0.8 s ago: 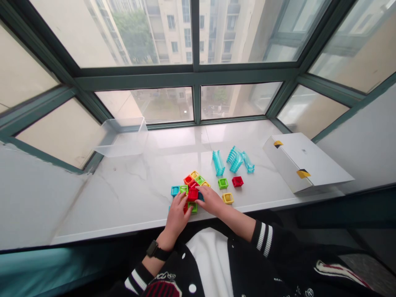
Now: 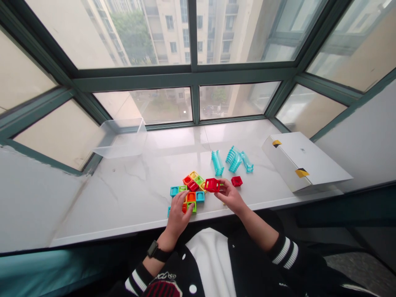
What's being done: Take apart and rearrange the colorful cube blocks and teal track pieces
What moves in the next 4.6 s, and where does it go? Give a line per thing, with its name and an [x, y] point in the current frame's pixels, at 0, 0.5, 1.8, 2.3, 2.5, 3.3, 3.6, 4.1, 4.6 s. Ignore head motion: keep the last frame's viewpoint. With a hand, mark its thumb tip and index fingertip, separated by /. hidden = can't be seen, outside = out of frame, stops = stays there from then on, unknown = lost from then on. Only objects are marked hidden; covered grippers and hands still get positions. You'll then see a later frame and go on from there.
red cube block: [212, 186] [203, 197] [208, 196] [239, 184] [247, 184] [239, 178] stops
left hand: [191, 204]/[189, 191] [200, 205]/[199, 190] [203, 207]/[201, 194] [201, 204]/[202, 196] [208, 198]/[210, 192] [239, 185]/[230, 175] stops
right hand: [214, 193]/[216, 182] [206, 203]/[205, 194] [205, 206]/[205, 186] [235, 190]/[238, 178] [242, 188]/[247, 178] [235, 183]/[238, 172] stops

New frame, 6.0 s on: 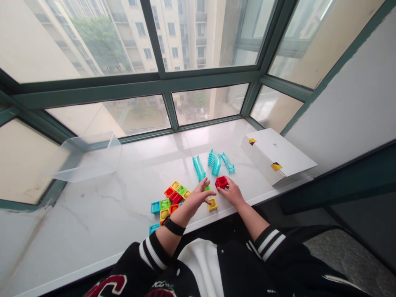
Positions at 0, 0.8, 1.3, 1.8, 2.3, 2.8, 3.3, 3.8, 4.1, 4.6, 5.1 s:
left hand: [215, 192]/[208, 176] [143, 213]/[144, 203] [149, 214]/[149, 205] [149, 215]/[149, 206] [150, 215]/[151, 207] [151, 215]/[150, 208] [151, 216]/[151, 209] [150, 216]/[149, 209] [152, 215]/[150, 208] [157, 230]/[156, 218] [156, 238]/[164, 222]
right hand: [219, 187]/[222, 176] [220, 188]/[222, 176] [220, 188]/[222, 177] [219, 189]/[222, 178] [220, 189]/[223, 179] [221, 188]/[224, 178] [220, 188]/[224, 178] [229, 191]/[230, 178] [244, 186]/[244, 178] [199, 206]/[190, 204] [178, 237]/[166, 227]

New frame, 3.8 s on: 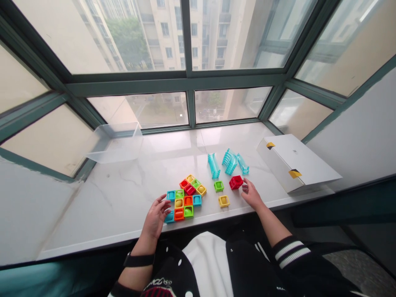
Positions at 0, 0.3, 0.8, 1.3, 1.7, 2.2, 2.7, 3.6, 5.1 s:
blue cube block: [170, 216] [170, 216] [170, 216] [169, 218] [161, 213] [174, 204] [193, 198] [247, 194] [249, 181]
left hand: [167, 202]/[166, 195] [169, 200]/[166, 195] [171, 215]/[171, 205] [169, 223]/[177, 210] [162, 215]/[164, 206] [169, 208]/[170, 196] [192, 205]/[187, 196] [189, 206]/[189, 197] [190, 206]/[190, 200]
right hand: [241, 192]/[242, 179] [258, 188]/[259, 180] [212, 200]/[204, 196] [190, 225]/[179, 214] [189, 225]/[179, 215] [190, 211]/[181, 199] [193, 208]/[190, 188] [243, 201]/[246, 188] [246, 186]/[250, 177]

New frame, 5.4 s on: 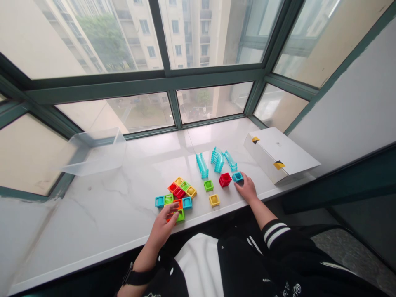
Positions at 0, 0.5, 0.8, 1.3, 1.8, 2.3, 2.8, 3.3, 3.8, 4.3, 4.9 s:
left hand: [178, 212]/[179, 204] [178, 212]/[179, 205] [171, 211]/[172, 203] [166, 213]/[169, 207] [170, 214]/[170, 206] [182, 209]/[185, 200] [185, 211]/[187, 203] [184, 211]/[186, 206] [183, 211]/[185, 206] [183, 209]/[184, 199] [190, 210]/[187, 195]
right hand: [236, 183]/[239, 172] [236, 183]/[240, 172] [242, 186]/[245, 174] [234, 182]/[233, 172] [196, 209]/[190, 207] [194, 207]/[190, 203] [199, 202]/[191, 196] [197, 204]/[191, 196] [197, 203]/[195, 201] [198, 201]/[199, 195] [198, 201]/[194, 189]

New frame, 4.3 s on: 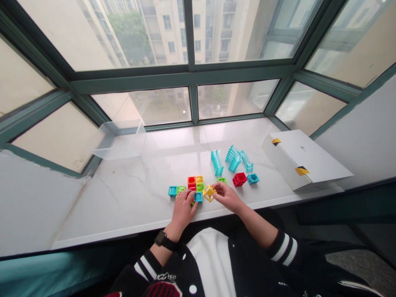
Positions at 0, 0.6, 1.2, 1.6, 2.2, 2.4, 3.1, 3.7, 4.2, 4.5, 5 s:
yellow cube block: [209, 193] [208, 193] [210, 194] [222, 189] [235, 192] [232, 193] [229, 195] stops
left hand: [196, 201]/[197, 192] [205, 203]/[202, 188] [208, 201]/[206, 188] [217, 204]/[212, 185] [226, 205]/[223, 193] [225, 205]/[224, 194] [224, 203]/[225, 194] [225, 203]/[225, 194] [224, 204]/[225, 194] stops
right hand: [212, 195]/[214, 191] [213, 195]/[209, 184] [209, 201]/[207, 185] [220, 196]/[221, 179] [231, 197]/[235, 185] [229, 199]/[232, 187] [227, 201]/[229, 188] [227, 201]/[229, 188] [226, 202]/[228, 190] stops

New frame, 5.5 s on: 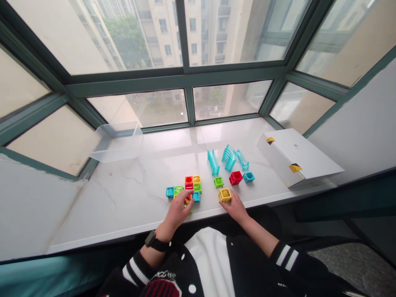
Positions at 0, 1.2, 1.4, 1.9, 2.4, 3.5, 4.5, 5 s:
blue cube block: [197, 196] [196, 198] [196, 199] [196, 198] [203, 193] [207, 184] [210, 189] [239, 177]
left hand: [193, 199]/[195, 193] [194, 196]/[197, 189] [194, 195]/[198, 189] [190, 195]/[195, 188] [190, 191]/[193, 187] [203, 196]/[199, 178] [206, 188]/[207, 182] [237, 182]/[232, 174]
right hand: [221, 201]/[224, 189] [201, 201]/[198, 199] [200, 201]/[198, 199] [202, 200]/[201, 200] [208, 194]/[205, 193] [214, 187]/[215, 185] [213, 195]/[211, 178] [233, 184]/[240, 168]

